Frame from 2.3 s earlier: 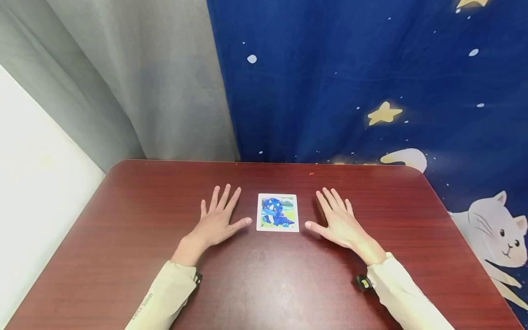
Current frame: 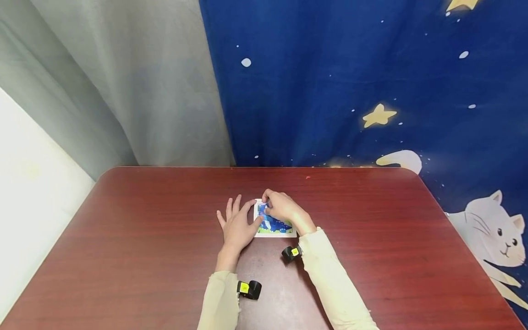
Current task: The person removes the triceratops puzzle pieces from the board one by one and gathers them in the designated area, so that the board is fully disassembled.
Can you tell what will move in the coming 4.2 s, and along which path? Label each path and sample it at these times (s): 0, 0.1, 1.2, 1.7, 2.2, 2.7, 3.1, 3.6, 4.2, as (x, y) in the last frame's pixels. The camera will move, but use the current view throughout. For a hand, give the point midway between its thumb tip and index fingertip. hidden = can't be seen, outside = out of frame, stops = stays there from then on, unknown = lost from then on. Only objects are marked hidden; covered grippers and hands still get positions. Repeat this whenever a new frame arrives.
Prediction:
blue and white corner puzzle piece: (263, 208) (264, 207) (264, 208) (262, 207) (281, 200) (300, 203) stops
right hand: (259, 207) (260, 207) (259, 209) (259, 207) (278, 200) (299, 204) (298, 205) (295, 205) (298, 199)

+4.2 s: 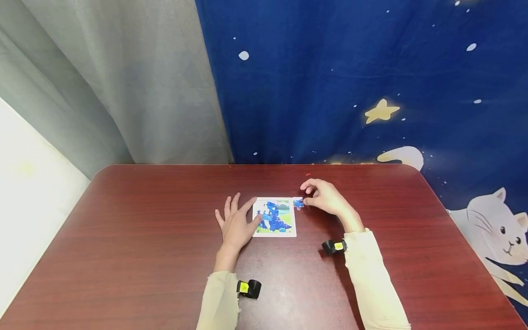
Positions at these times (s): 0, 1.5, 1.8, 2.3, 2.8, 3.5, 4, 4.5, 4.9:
right hand: (298, 197) (271, 206) (273, 209) (273, 209) (273, 208) (273, 208) (275, 205) stops

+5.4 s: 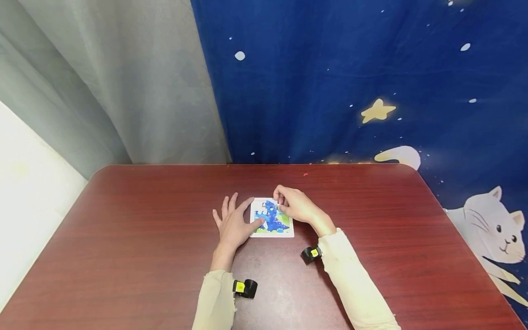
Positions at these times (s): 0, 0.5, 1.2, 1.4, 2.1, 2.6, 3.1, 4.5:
blue and white edge puzzle piece: (271, 205) (270, 205) (309, 195) (316, 196) (313, 201) (312, 202) (311, 203) hidden
right hand: (273, 203) (273, 203) (311, 195) (318, 196) (315, 200) (314, 202) (313, 200) (278, 208)

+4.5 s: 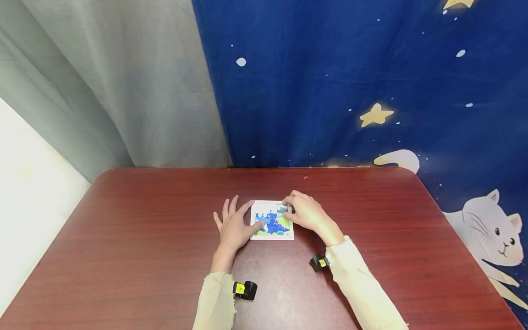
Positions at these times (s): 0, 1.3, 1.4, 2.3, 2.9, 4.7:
green and white corner puzzle piece: (282, 209) (283, 209) (283, 209) (287, 205) (316, 195) (327, 206)
right hand: (278, 210) (275, 213) (276, 212) (284, 205) (313, 194) (325, 207)

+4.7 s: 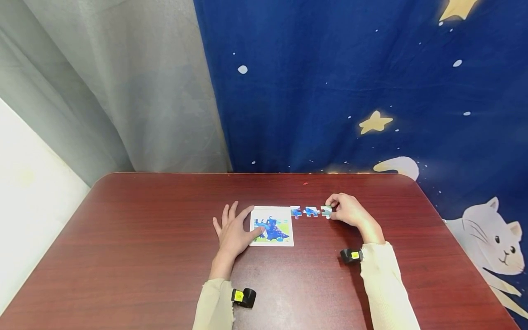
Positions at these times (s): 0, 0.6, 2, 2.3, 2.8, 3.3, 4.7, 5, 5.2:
light blue edge puzzle piece: (261, 225) (261, 225) (261, 225) (262, 225) (262, 225) (261, 225) (302, 212) (302, 219) (300, 222)
right hand: (325, 212) (324, 209) (261, 226) (261, 226) (260, 226) (259, 223) (303, 211) (304, 217) (303, 220)

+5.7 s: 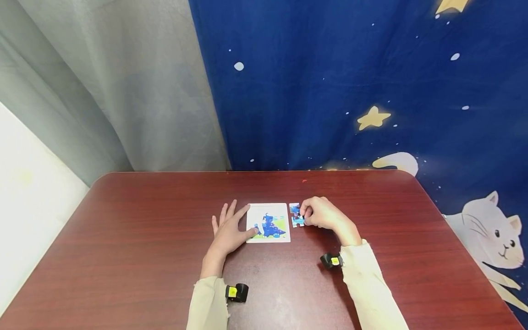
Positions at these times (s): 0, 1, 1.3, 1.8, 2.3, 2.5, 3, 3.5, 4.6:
right hand: (301, 219) (301, 220) (301, 219) (302, 220) (298, 218) (288, 217) (266, 222) stops

